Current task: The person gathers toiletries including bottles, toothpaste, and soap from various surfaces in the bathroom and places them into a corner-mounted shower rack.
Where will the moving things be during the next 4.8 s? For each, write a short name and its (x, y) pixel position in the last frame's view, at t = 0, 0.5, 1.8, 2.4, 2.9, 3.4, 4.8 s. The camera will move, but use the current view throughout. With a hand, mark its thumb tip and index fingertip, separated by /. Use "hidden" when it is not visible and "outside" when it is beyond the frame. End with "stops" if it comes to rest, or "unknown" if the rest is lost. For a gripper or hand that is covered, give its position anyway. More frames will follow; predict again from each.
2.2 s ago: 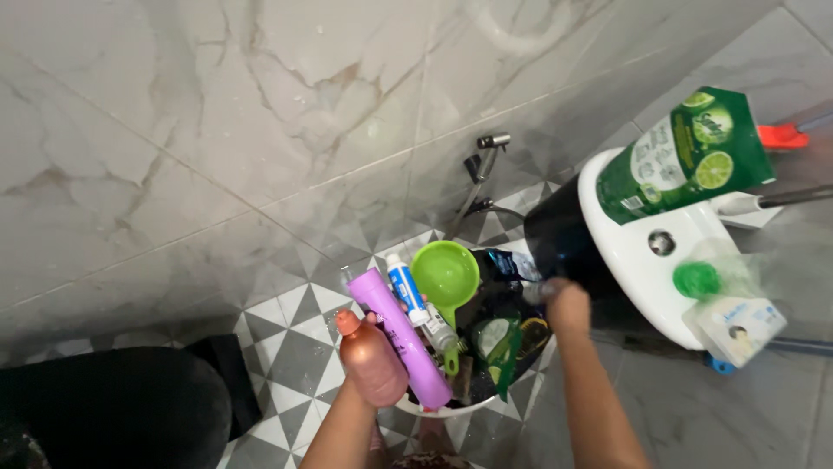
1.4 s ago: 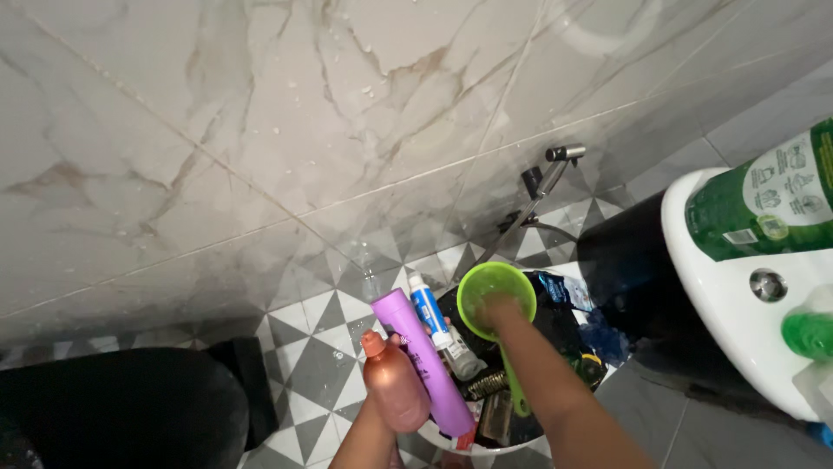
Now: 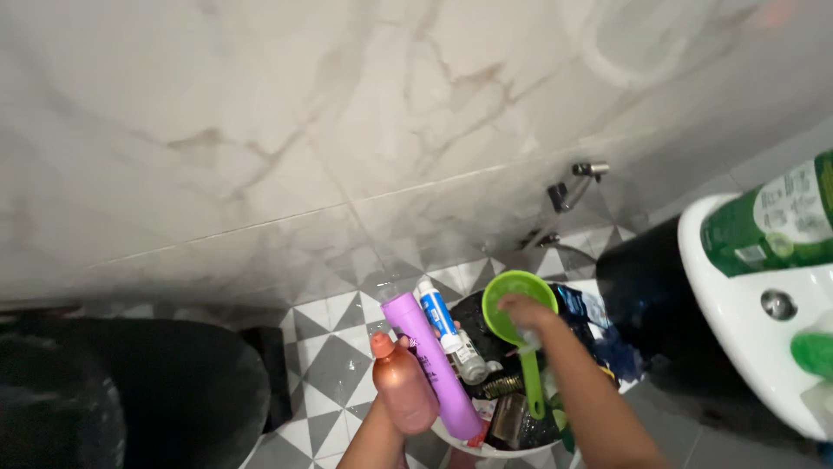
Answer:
purple shampoo bottle: (433, 366) (283, 467) hidden hidden hidden hidden hidden
copper-orange bottle: (404, 386) outside hidden hidden hidden hidden hidden
blue and white tube: (437, 315) (258, 402) hidden hidden hidden hidden hidden
clear bottle of teal liquid: (467, 358) (328, 438) hidden hidden hidden hidden hidden
small white pump bottle: (526, 337) (414, 378) hidden hidden hidden hidden hidden
left hand: (407, 341)/(443, 333) (178, 459)/(266, 412) unknown
right hand: (500, 300)/(497, 305) (437, 413)/(385, 347) unknown

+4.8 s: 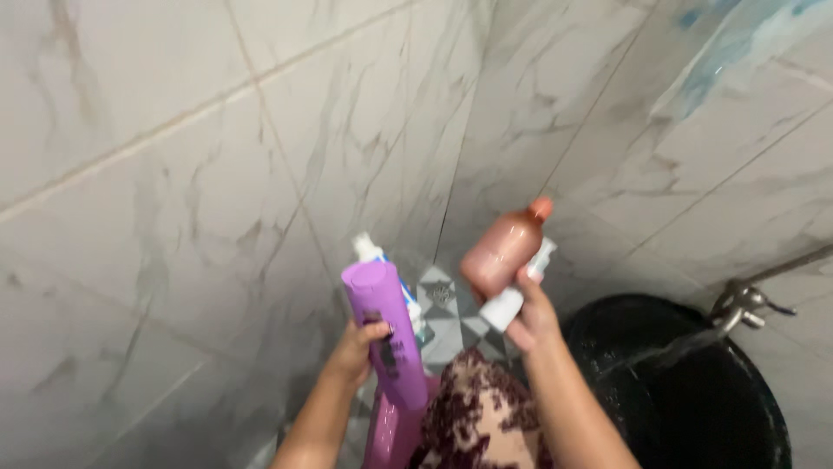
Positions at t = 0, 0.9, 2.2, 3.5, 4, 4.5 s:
purple shampoo bottle: (387, 336) (360, 283) (430, 299) (448, 192) (439, 200) (440, 203)
copper-orange bottle: (504, 250) (433, 208) (480, 281) (480, 177) (483, 187) (483, 187)
blue and white tube: (393, 280) (364, 205) (420, 247) hidden (425, 142) (425, 146)
small white pump bottle: (517, 289) (441, 255) (495, 304) (492, 175) (511, 175) (518, 178)
left hand: (386, 328)/(391, 300) (360, 268)/(374, 256) (436, 301)/(439, 286) (458, 168)/(457, 165) (447, 192)/(445, 184) (447, 198)/(446, 188)
right hand: (523, 269)/(505, 257) (464, 226)/(433, 210) (487, 308)/(489, 285) (481, 191)/(473, 162) (500, 185)/(507, 161) (524, 173)/(521, 165)

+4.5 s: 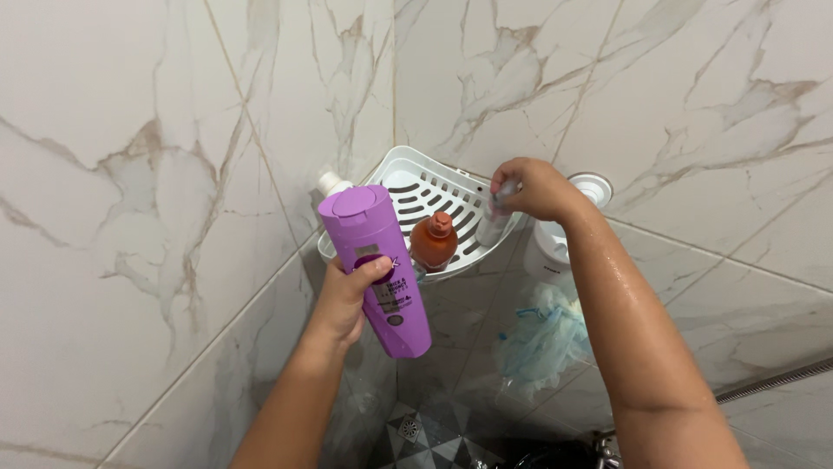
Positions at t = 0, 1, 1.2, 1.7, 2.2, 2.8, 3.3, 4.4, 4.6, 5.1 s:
purple shampoo bottle: (379, 272) (386, 333) (403, 348) (446, 345) (455, 337) (455, 340) (485, 356) (457, 320) (468, 317) (456, 320)
blue and white tube: (335, 188) (401, 257) (425, 267) (503, 227) (519, 189) (508, 209) (508, 222) stops
clear bottle of teal liquid: hidden (438, 318) (458, 331) (484, 318) (487, 318) (486, 321) (518, 335) (503, 209) (505, 203) (514, 200)
small white pump bottle: (497, 212) (476, 230) (485, 232) stops
left hand: (386, 263)/(387, 247) (363, 342)/(400, 309) (373, 351)/(419, 324) (431, 336)/(472, 274) (453, 343)/(465, 280) (449, 349)/(463, 284) (459, 370)/(507, 301) (459, 317)/(458, 297) (467, 309)/(467, 292) (457, 314)/(457, 297)
right hand: (505, 204)/(498, 194) (487, 236)/(476, 228) (477, 228)/(462, 203) (501, 187)/(506, 156) (512, 158)/(534, 142) (500, 197)/(509, 175) (502, 286)/(505, 279) (501, 196)/(512, 182) (502, 199)/(506, 184) (469, 242)/(444, 212)

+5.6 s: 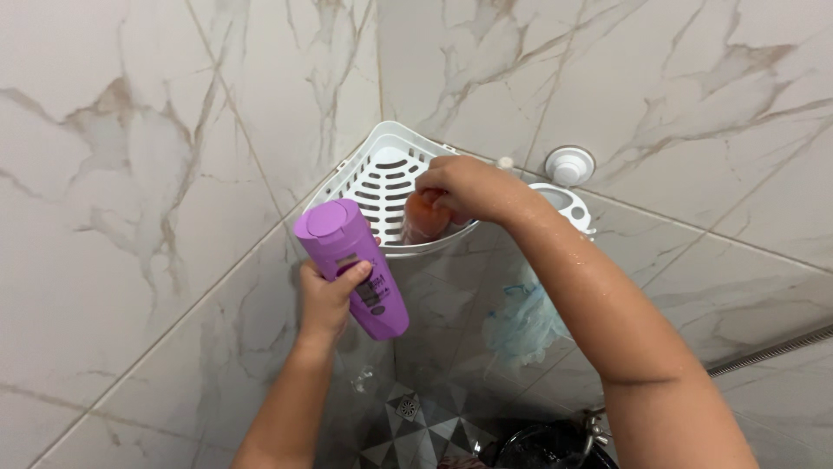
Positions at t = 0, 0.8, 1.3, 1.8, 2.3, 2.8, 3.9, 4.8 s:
purple shampoo bottle: (355, 270) (361, 163) (389, 194) (384, 195) (384, 195) hidden hidden hidden
left hand: (367, 265)/(365, 240) (387, 167)/(370, 149) (404, 231)/(386, 185) (333, 255)/(309, 241) (433, 335)/(446, 340) (527, 430)/(534, 450) outside outside
right hand: (441, 207)/(421, 195) (455, 215)/(447, 171) (441, 282)/(434, 269) (433, 291)/(425, 277) (473, 349)/(463, 344) outside outside outside

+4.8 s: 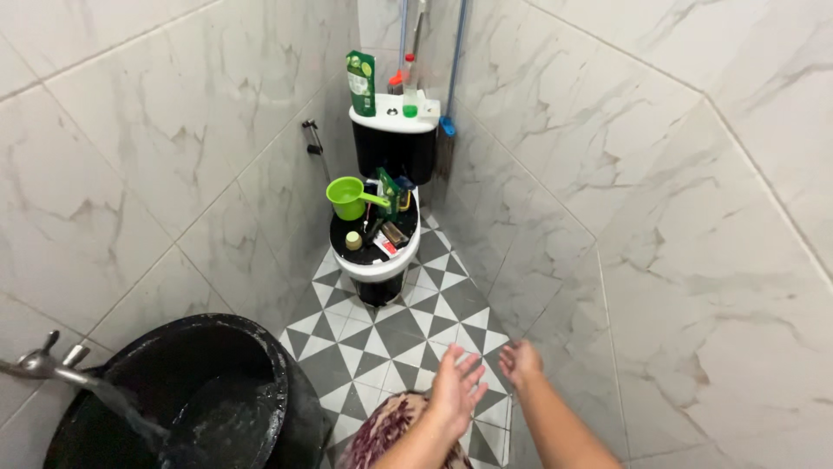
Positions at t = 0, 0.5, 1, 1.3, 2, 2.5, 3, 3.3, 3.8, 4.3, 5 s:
green plastic water dipper: (346, 197) (346, 197) (346, 197) (346, 197) (346, 197) (344, 200) (318, 214) (296, 200) (284, 198) (281, 203) (286, 192)
translucent white soap box: (428, 109) (428, 109) (428, 109) (428, 109) (369, 181) (303, 238) (302, 243) (294, 242) (292, 235) (290, 240) (297, 230)
left hand: (450, 349)/(463, 349) (411, 266)/(426, 272) (379, 220)/(392, 222) (382, 203)/(393, 206) (366, 201)/(364, 208) (307, 272)/(311, 273) (308, 273)/(312, 270) (295, 273)/(302, 269) (306, 262)/(294, 259) (289, 263)/(284, 262) (300, 250)/(289, 252)
right hand: (519, 335)/(510, 335) (445, 283)/(439, 286) (444, 169)/(440, 177) (440, 124)/(438, 133) (390, 211)/(390, 219) (349, 225)/(355, 230) (325, 250)/(325, 246) (302, 237)/(300, 232) (296, 232)/(292, 226) (294, 239)/(289, 231) (298, 226)/(296, 220)

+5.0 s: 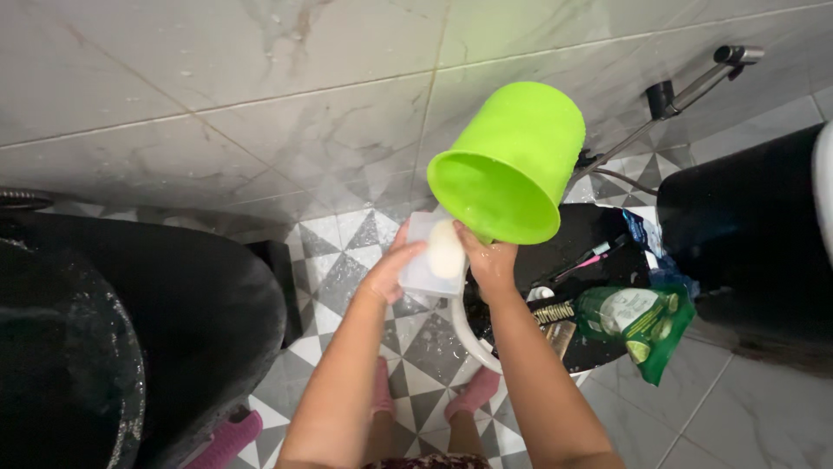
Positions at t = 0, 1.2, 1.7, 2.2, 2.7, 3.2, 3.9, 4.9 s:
green plastic water dipper: (509, 165) (568, 217) (579, 231) (566, 245) (557, 246) stops
translucent white soap box: (433, 254) (455, 243) (497, 235) (491, 258) (508, 318) (514, 341) (480, 336) (396, 280)
left hand: (424, 245)/(421, 216) (429, 219)/(413, 208) (440, 218)/(420, 197) (429, 215)/(410, 202) (456, 220)/(418, 211) (465, 270)/(469, 203) (429, 254)/(440, 226) (426, 258)/(419, 235)
right hand: (457, 228)/(467, 212) (532, 260)/(539, 260) (531, 271)/(542, 268) (535, 287)/(554, 289) (521, 273)/(566, 255) (463, 287)/(505, 187) (480, 302)/(518, 148) (462, 242)/(446, 224)

